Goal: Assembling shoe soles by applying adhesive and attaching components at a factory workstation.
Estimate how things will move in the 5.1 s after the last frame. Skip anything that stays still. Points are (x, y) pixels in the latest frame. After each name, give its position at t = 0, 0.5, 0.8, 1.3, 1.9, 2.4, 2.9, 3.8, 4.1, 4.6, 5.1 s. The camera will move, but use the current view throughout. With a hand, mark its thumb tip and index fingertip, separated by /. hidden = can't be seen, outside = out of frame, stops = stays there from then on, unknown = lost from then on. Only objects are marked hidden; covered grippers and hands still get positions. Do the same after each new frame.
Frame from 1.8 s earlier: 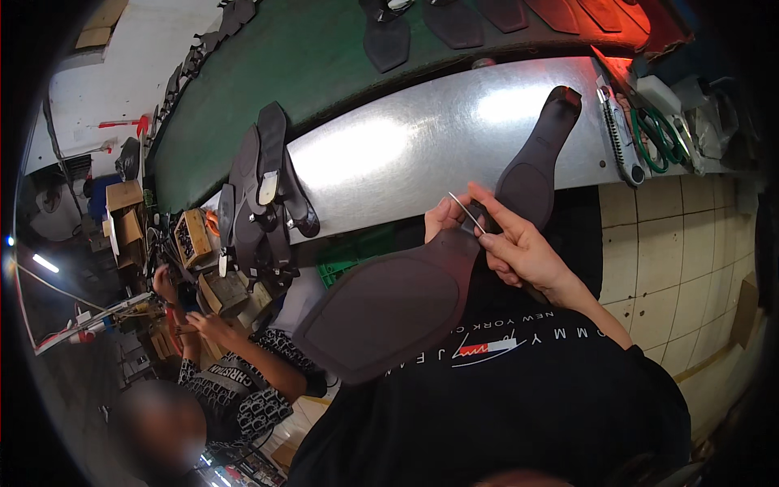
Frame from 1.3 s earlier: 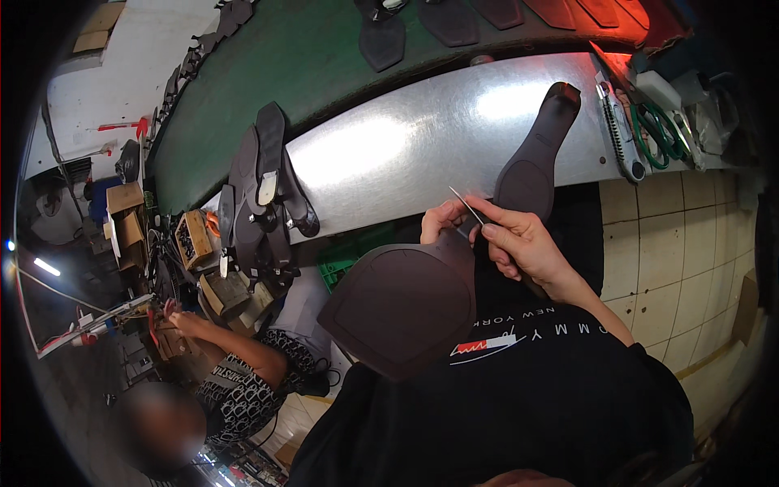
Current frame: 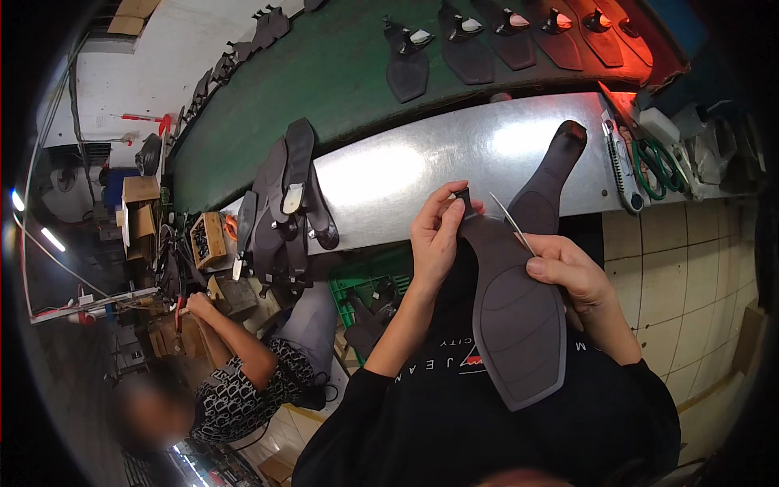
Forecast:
dark heeled shoe sole: (511, 298) (500, 294) (491, 298) (488, 296) (491, 298) (496, 296) (493, 285) (250, 215) stops
dark heeled shoe sole: (547, 183) (547, 183) (547, 183) (547, 183) (547, 183) (547, 183) (547, 183) (547, 183) (507, 213) (467, 257) (475, 274)
thin metal tool with wooden handle: (523, 240) (518, 247) (511, 253) (508, 251) (511, 247) (514, 240) (506, 230) (603, 148) (532, 158) (526, 202) (491, 252)
left hand: (459, 204)/(464, 183) (455, 198)/(460, 179) (453, 196)/(460, 179) (451, 190)/(458, 170) (452, 191)/(459, 175) (464, 193)/(469, 178) (457, 187)/(464, 174) (262, 244)/(249, 243) (432, 212)/(391, 145) (478, 231)/(490, 194) (479, 257)/(487, 224)
right hand: (531, 261)/(495, 251) (518, 268)/(488, 249) (507, 274)/(481, 249) (506, 273)/(480, 241) (509, 268)/(482, 242) (514, 265)/(486, 242) (505, 255)/(480, 231) (570, 150)/(578, 122) (513, 162)/(514, 154) (518, 186)/(502, 166) (502, 264)/(485, 212)

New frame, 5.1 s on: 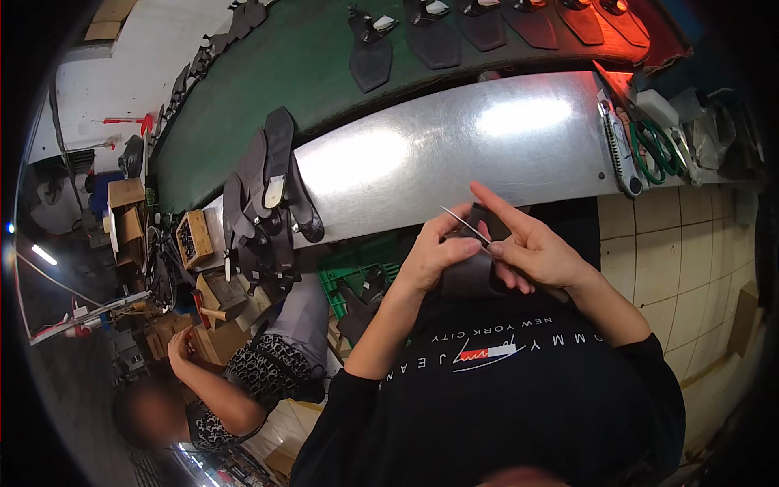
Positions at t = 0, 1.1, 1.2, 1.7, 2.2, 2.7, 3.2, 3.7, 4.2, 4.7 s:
dark heeled shoe sole: (469, 268) (483, 289) (483, 288) (467, 267) (472, 267) (479, 267) (484, 268) (468, 257) (219, 190) (231, 203)
thin metal tool with wooden handle: (484, 240) (498, 239) (498, 239) (564, 138) (499, 165) (487, 155) (471, 156) (527, 151) (526, 143) (546, 124)
left hand: (472, 245)/(479, 210) (486, 271)/(501, 252) (487, 271)/(503, 251) (469, 248)/(480, 231) (476, 234)/(477, 232) (479, 235)/(478, 234) (480, 236)/(479, 235) (429, 217)/(457, 227) (236, 226)/(236, 231) (335, 59)/(312, 52)
right hand: (497, 253)/(477, 198) (505, 249)/(483, 219) (506, 247)/(484, 218) (561, 139)/(523, 128) (454, 151)/(448, 198) (455, 146)/(456, 193) (439, 151)/(446, 192) (525, 115)/(515, 140) (521, 134)/(505, 122) (544, 122)/(531, 109)

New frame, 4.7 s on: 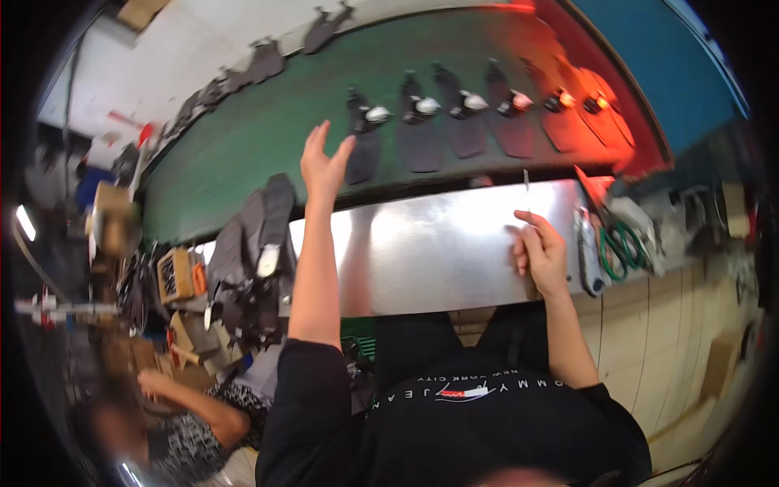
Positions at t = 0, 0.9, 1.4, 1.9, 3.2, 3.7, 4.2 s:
thin metal tool with wooden handle: (528, 231) (540, 206) (544, 242) stops
dark shoe sole with glossy black heel: (362, 136) (349, 135) (481, 295) (462, 321) (454, 328) (457, 335) (464, 326)
left hand: (350, 138)/(329, 124) (349, 133)/(340, 126) (452, 303)/(453, 285) (421, 319)/(421, 290) (423, 332)/(423, 303) (422, 342)/(433, 318) (427, 326)/(439, 292)
right hand: (528, 230)/(517, 217) (540, 217)/(542, 195) (517, 274)/(493, 238) (474, 346)/(482, 312) (477, 346)/(466, 316) (475, 350)/(462, 322) (473, 334)/(467, 316)

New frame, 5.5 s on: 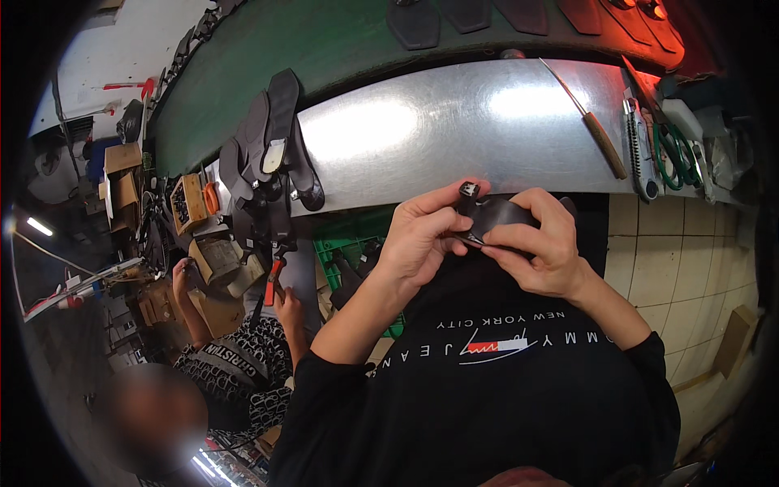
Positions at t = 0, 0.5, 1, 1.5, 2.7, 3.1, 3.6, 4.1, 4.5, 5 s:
thin metal tool with wooden handle: (589, 119) (589, 119) (589, 119) (589, 119) (468, 210) (476, 207) (506, 199) (455, 223) (462, 206) (438, 272)
dark shoe sole with glossy black heel: (497, 219) (489, 229) (484, 235) (472, 232) (471, 143) (473, 140) (490, 147) (506, 148) (405, 105) (359, 84)
left hand: (461, 216)/(474, 182) (457, 209)/(477, 195) (473, 230)/(481, 218) (458, 219)/(467, 215) (421, 169)/(437, 171) (406, 165)/(432, 170) (374, 169)/(433, 186) (351, 173)/(422, 183) (362, 153)/(421, 161) (308, 147)/(343, 145)
right hand: (493, 250)/(497, 235) (501, 236)/(514, 221) (498, 239)/(513, 231) (488, 228)/(490, 226) (475, 216)/(464, 178) (477, 216)/(460, 183) (492, 198)/(486, 214) (460, 235)/(460, 231) (465, 218)/(468, 215) (448, 266)/(449, 265)

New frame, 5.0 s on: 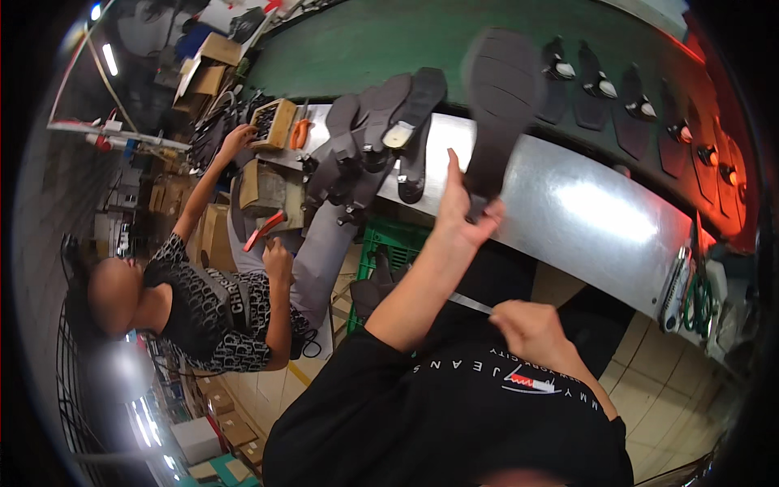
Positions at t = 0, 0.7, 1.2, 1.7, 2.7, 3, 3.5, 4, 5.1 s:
thin metal tool with wooden handle: (489, 310) (511, 254) (494, 297) (533, 241) (621, 224) (658, 247) (664, 230) (665, 253) (665, 253)
dark shoe sole with glossy black heel: (497, 122) (529, 165) (519, 159) (557, 192) (453, 145) (346, 125) stops
dark shoe sole with glossy black heel: (551, 83) (551, 83) (551, 83) (551, 83) (551, 83) (551, 83) (532, 77) (541, 66) (564, 274)
left hand: (441, 148)/(472, 165) (480, 184)/(499, 210) (474, 173)/(495, 194) (515, 227)/(529, 231) (429, 160)/(434, 146) (315, 112)/(299, 105) (541, 64)/(531, 51) (535, 68)/(529, 52) (535, 263)/(547, 233)
right hand: (507, 308)/(509, 308) (515, 265)/(520, 266) (511, 301)/(513, 299) (526, 262)/(539, 225) (619, 242)/(615, 220) (661, 241)/(659, 229) (664, 238)/(671, 220) (678, 246)/(683, 228) (574, 308)/(592, 269)

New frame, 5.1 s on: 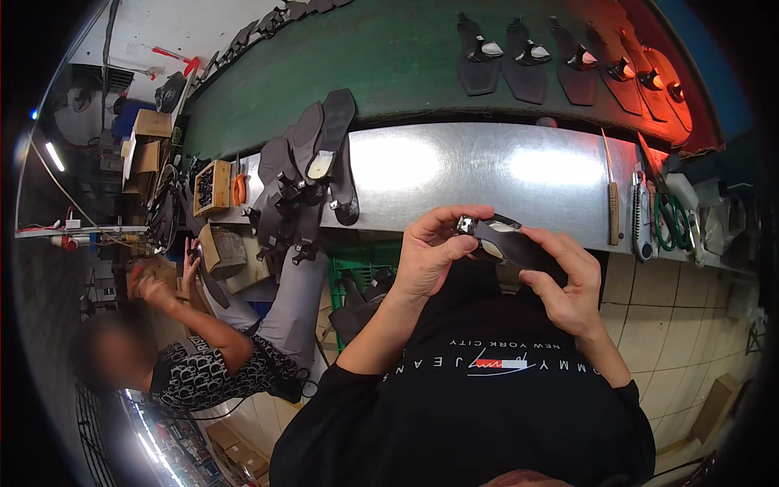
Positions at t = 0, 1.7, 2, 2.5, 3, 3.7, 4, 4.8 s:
thin metal tool with wooden handle: (612, 189) (612, 189) (612, 189) (612, 189) (612, 189) (612, 189) (612, 189) (612, 166)
dark shoe sole with glossy black heel: (509, 243) (512, 262) (510, 258) (509, 261) (510, 255) (504, 264) (502, 269) (485, 183)
left hand: (472, 242)/(476, 210) (482, 267)/(503, 236) (487, 259)/(502, 222) (487, 256)/(502, 224) (485, 251)/(497, 216) (487, 258)/(505, 242) (492, 260)/(501, 255) (404, 207)/(411, 199)
right hand: (527, 274)/(530, 229) (519, 280)/(519, 241) (518, 275)/(515, 255) (511, 289)/(512, 265) (508, 282)/(516, 267) (521, 271)/(532, 265) (515, 274)/(525, 270) (610, 173)/(612, 154)

